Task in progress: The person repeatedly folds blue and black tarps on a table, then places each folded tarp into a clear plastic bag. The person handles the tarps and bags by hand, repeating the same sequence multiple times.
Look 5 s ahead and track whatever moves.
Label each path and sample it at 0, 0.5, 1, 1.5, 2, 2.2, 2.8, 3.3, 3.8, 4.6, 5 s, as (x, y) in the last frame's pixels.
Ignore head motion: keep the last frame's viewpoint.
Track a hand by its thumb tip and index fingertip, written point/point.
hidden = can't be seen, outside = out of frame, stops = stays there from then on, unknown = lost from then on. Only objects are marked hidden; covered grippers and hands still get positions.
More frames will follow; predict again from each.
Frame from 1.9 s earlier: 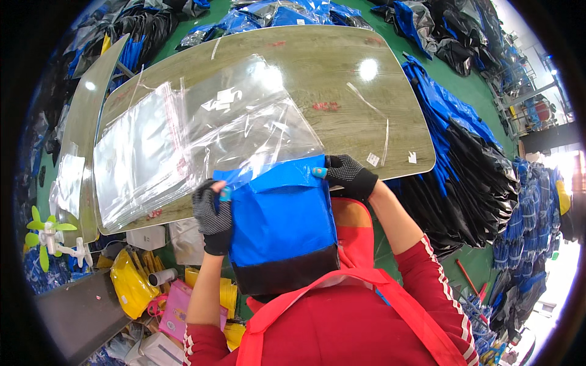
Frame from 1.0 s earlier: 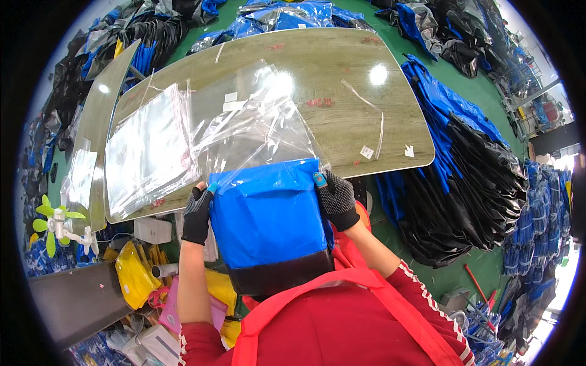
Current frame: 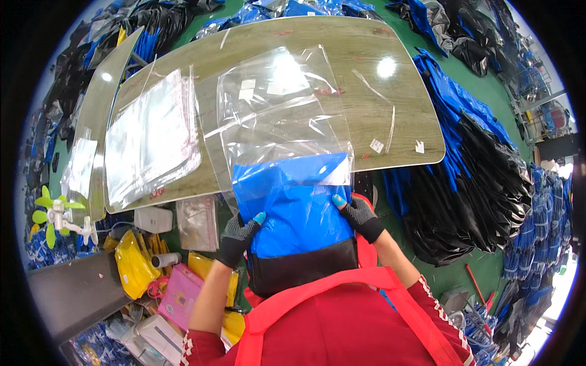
folded blue and black tarp: (297, 221) (299, 225) (312, 221) (320, 223) (318, 224) (312, 214) (312, 228) (319, 223) (312, 224) (311, 146) (366, 125)
clear plastic bag: (284, 128) (282, 144) (310, 162) (324, 166) (321, 172) (312, 172) (317, 181) (326, 181) (313, 191) (283, 114) (348, 124)
left hand: (257, 218)/(254, 207) (263, 206)/(253, 187) (252, 215)/(249, 201) (259, 231)/(259, 222) (286, 268)/(277, 236) (280, 257)/(271, 235) (263, 235)/(257, 201) (272, 242)/(269, 213) (258, 221)/(260, 202) (273, 208)/(279, 202) (311, 180)/(319, 87)
right hand: (333, 201)/(332, 207) (331, 202)/(335, 189) (353, 249)/(358, 215) (356, 255)/(362, 238) (356, 267)/(362, 230) (349, 269)/(353, 239) (352, 249)/(347, 219) (360, 240)/(354, 208) (366, 222)/(357, 205) (374, 214)/(379, 164) (369, 187)/(416, 106)

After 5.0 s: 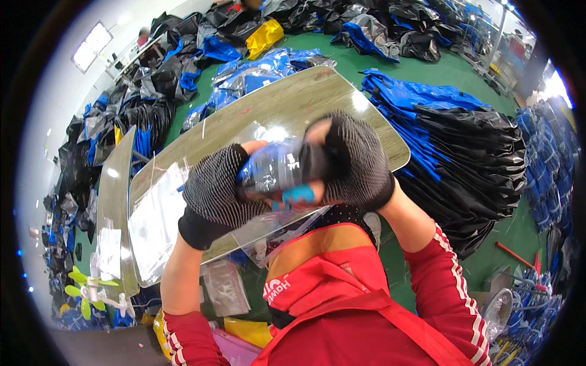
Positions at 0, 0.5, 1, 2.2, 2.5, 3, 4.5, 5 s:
folded blue and black tarp: (286, 167) (276, 151) (270, 173) (276, 247) (254, 212) (273, 130) (292, 242) (286, 239)
clear plastic bag: (273, 171) (273, 176) (267, 173) (273, 239) (247, 196) (279, 125) (288, 229) (282, 225)
thin adhesive backing strip: hidden hidden hidden hidden hidden hidden (337, 85) (292, 151)
left hand: (271, 217)/(252, 155) (243, 192)/(204, 152) (321, 232)/(328, 224) (204, 201)/(208, 203) (125, 158)/(124, 139) (185, 121)/(142, 69) (220, 186)/(229, 183) (213, 207)/(223, 204)
right hand: (303, 206)/(306, 138) (361, 134)/(350, 129) (327, 158)/(329, 121) (322, 167)/(320, 171) (342, 91)/(332, 80) (301, 81)/(290, 82) (343, 65)/(343, 66) (326, 156)/(326, 158)

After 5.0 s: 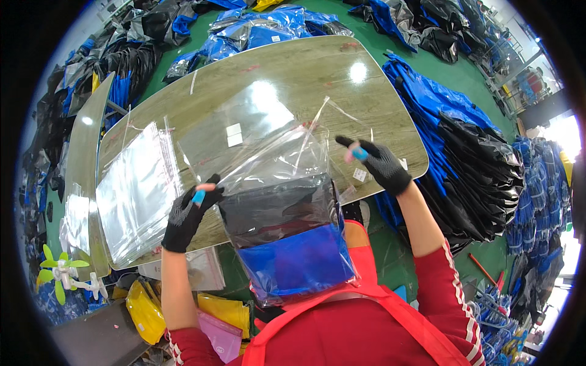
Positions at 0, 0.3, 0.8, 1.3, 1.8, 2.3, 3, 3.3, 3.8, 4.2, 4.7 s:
folded blue and black tarp: (287, 240) (284, 240) (289, 245) (288, 249) outside hidden hidden hidden hidden hidden hidden
clear plastic bag: (285, 222) (280, 223) (289, 243) (286, 248) outside hidden hidden hidden hidden hidden hidden
blue and black tarp with straps: hidden hidden hidden hidden (482, 127) (473, 102) (382, 173) (351, 163) (300, 147) (309, 155) (318, 156)
clear plastic bag: (240, 135) (240, 135) (240, 135) (242, 147) (184, 171) (173, 182) hidden hidden hidden hidden hidden
left hand: (200, 193)/(212, 188) (186, 185)/(196, 175) (212, 239)/(221, 229) (202, 149)/(183, 130) (126, 178)/(120, 176) (169, 132)/(164, 120) (238, 151)/(243, 140) (205, 120)/(204, 118) (210, 154)/(189, 132) (276, 158)/(260, 124) (340, 170)/(338, 126)
right hand: (354, 154)/(349, 153) (326, 134)/(321, 131) (345, 208)/(334, 199) (291, 220)/(281, 193) (363, 66)/(374, 56) (500, 138)/(498, 134) (464, 175)/(477, 178) (465, 162)/(462, 159) (434, 130)/(447, 117) (429, 78)/(431, 80) (438, 165)/(437, 168)

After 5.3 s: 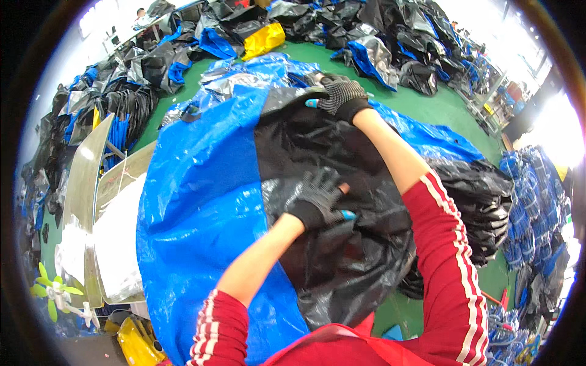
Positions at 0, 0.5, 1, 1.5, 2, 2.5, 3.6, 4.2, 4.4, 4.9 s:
blue and black tarp with straps: (270, 220) (266, 195) (291, 244) (274, 257) (291, 252) (313, 237) (309, 247) (284, 235) (273, 241) (255, 228)
left hand: (347, 217)/(342, 186) (326, 231)/(327, 205) (255, 230)/(254, 214) (128, 220)/(122, 205) (231, 280)/(229, 243) (332, 269)/(340, 229) (358, 229)/(374, 213) (267, 253)/(271, 233) (182, 279)/(176, 262) (137, 257)/(132, 259)
right hand: (314, 101)/(323, 83) (286, 45)/(296, 38) (355, 269)/(335, 250) (359, 265)/(342, 250) (360, 200)/(367, 165) (383, 187)/(392, 162) (389, 244)/(391, 235) (343, 193)/(347, 186) (344, 190)/(353, 184) (352, 181)/(358, 174)

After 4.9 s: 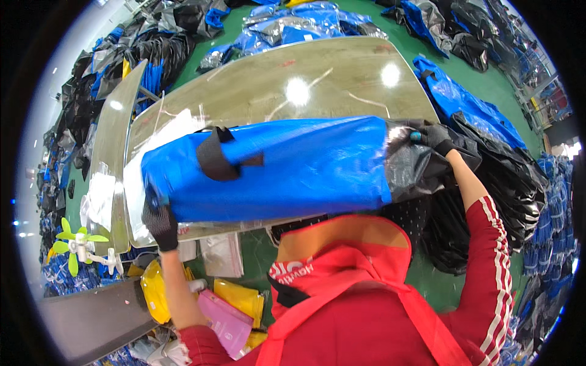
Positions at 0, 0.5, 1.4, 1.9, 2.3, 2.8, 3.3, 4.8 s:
blue and black tarp with straps: (307, 167) (333, 167) (359, 161) (322, 166) (338, 166) (296, 175) (292, 183) (343, 157)
left hand: (172, 195)/(166, 198) (227, 165)/(201, 138) (390, 174)/(389, 136) (389, 162)/(390, 139) (395, 178)/(391, 145) (322, 178)/(314, 140) (243, 178)/(237, 151) (384, 151)/(378, 136)
right hand: (407, 134)/(412, 129) (397, 140)/(413, 141) (466, 159)/(462, 156) (407, 133)/(412, 115) (438, 141)/(440, 121) (355, 175)/(376, 138) (301, 178)/(309, 142) (329, 255)/(322, 235)

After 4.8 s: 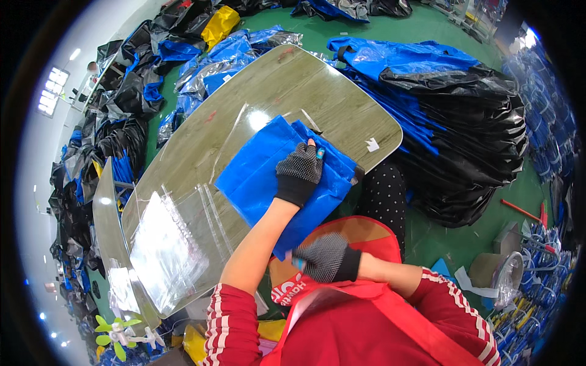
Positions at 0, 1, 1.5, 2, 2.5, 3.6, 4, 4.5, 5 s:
blue and black tarp with straps: (284, 178) (322, 183) (323, 188) (335, 202) (335, 202) (282, 267) (283, 264) (285, 271) (314, 259)
clear plastic bag: (183, 238) (183, 238) (183, 238) (222, 230) (226, 229) (217, 210) (225, 205) (244, 212) (259, 190)
left hand: (318, 154)/(308, 142) (309, 237)/(290, 214) (262, 226)/(247, 207) (257, 223)/(252, 223) (255, 224)/(252, 224) (246, 258)/(233, 244) (226, 256)/(214, 249) (228, 256)/(229, 250) (250, 250)/(247, 242)
right hand: (308, 270)/(298, 254) (360, 181)/(357, 170) (361, 176)/(353, 165) (361, 173)/(356, 163) (361, 170)/(354, 165) (284, 190)/(284, 192) (301, 206)/(298, 203) (313, 232)/(317, 228) (332, 222)/(330, 214)

